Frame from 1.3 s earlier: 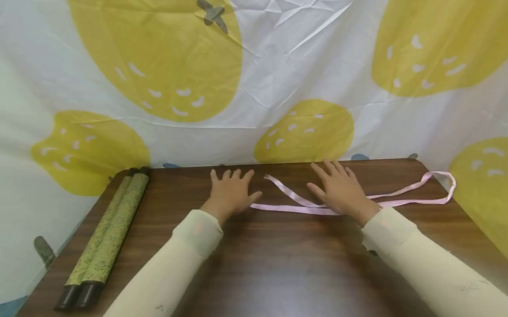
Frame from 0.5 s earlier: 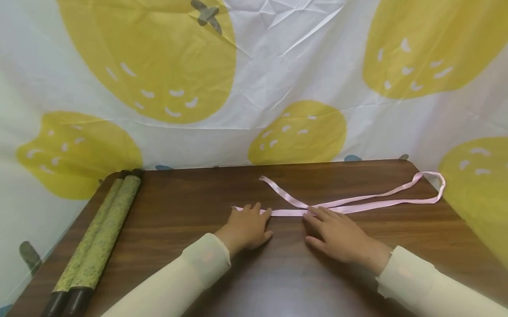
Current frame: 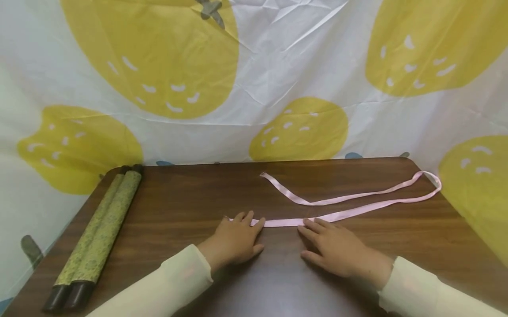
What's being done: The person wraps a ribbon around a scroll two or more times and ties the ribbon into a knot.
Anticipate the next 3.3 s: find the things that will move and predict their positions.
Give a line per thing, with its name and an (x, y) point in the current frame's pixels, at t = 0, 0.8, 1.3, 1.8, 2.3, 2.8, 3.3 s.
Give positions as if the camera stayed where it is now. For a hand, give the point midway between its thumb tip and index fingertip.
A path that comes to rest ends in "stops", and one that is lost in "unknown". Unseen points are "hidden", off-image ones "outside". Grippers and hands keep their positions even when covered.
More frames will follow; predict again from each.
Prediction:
pink satin ribbon: (377, 206) (373, 214) (362, 227) (349, 237) (351, 236) (327, 241) (340, 239)
right hand: (293, 232) (292, 246) (281, 259) (260, 278) (265, 243) (301, 207) (335, 214)

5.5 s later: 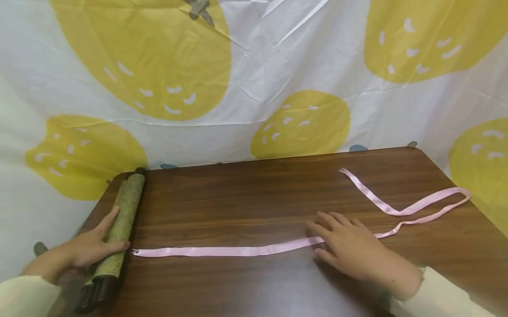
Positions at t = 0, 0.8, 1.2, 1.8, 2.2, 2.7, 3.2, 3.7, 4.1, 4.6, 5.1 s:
pink satin ribbon: (314, 240) (314, 240) (314, 240) (314, 240) (314, 240) (314, 240) (314, 240) (314, 240) (314, 240) (346, 237) (338, 241)
green patterned scroll: (117, 230) (194, 228) (237, 234) (272, 240) (275, 242) (271, 245) (274, 243) (277, 243) (289, 243) (300, 244) (304, 244)
left hand: (130, 216) (202, 219) (238, 232) (274, 244) (276, 250) (244, 235) (223, 250) (223, 252) (224, 253) (218, 257) (193, 255)
right hand: (302, 230) (294, 230) (284, 225) (288, 222) (288, 227) (272, 243) (244, 279) (250, 268) (266, 277) (284, 289) (292, 286)

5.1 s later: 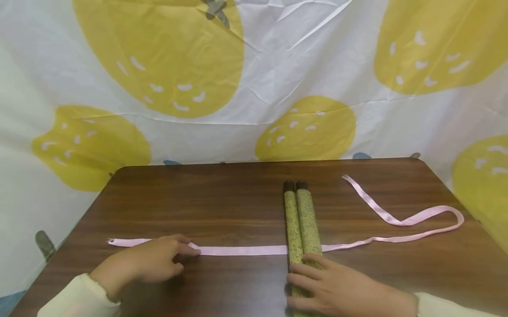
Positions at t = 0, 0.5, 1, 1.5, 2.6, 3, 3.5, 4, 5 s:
pink satin ribbon: (341, 247) (330, 247) (329, 246) (326, 248) (326, 249) (332, 246) (325, 247) (327, 247) (331, 246)
left hand: (194, 253) (177, 247) (197, 240) (270, 239) (268, 246) (275, 246) (286, 230) (296, 232) (299, 229)
right hand: (291, 289) (290, 290) (290, 288) (322, 234) (325, 243) (321, 241) (324, 242) (325, 241) (339, 244)

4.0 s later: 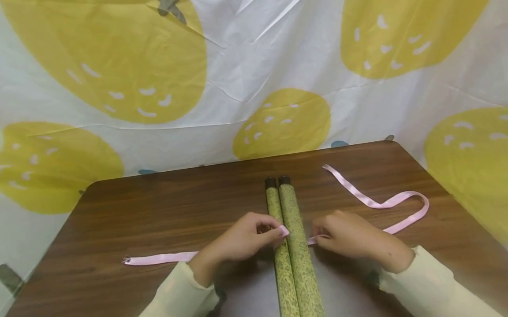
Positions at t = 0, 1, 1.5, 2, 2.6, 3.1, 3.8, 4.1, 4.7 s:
pink satin ribbon: (312, 241) (316, 240) (315, 240) (301, 229) (300, 227) (298, 229) stops
left hand: (281, 230) (284, 226) (282, 224) (290, 228) stops
right hand: (310, 235) (324, 237) (323, 238) (318, 240) (292, 225) (288, 218) (291, 215) (294, 230) (293, 233)

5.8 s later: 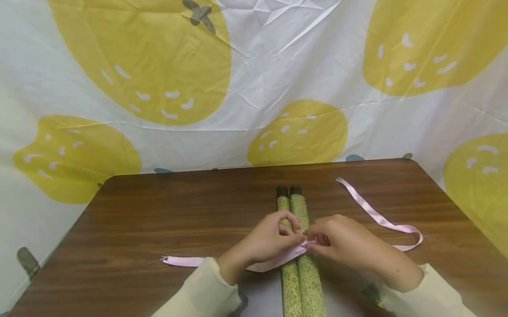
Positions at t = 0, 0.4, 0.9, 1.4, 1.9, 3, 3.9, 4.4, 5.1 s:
left hand: (295, 230) (297, 234) (298, 247) (298, 250) (298, 256) (301, 244) stops

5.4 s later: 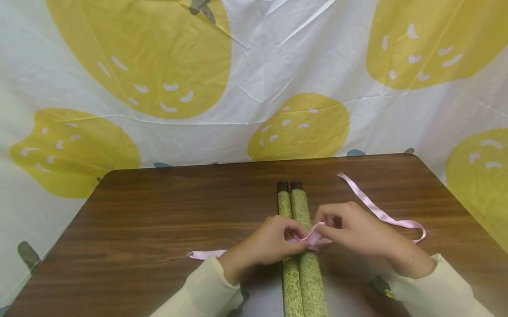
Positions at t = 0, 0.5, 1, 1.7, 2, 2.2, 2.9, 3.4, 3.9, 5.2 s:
pink satin ribbon: (312, 239) (312, 239) (310, 241) (310, 242) (311, 243) (312, 244) (311, 244) (313, 245) (319, 246) (306, 243)
left hand: (301, 239) (301, 241) (301, 241) (301, 242) (301, 241) (300, 242) (301, 243) (300, 243) (300, 243) (298, 229)
right hand: (309, 226) (310, 224) (302, 234) (304, 230) (312, 227) (316, 224) (308, 233) (327, 217) (342, 200) (296, 239)

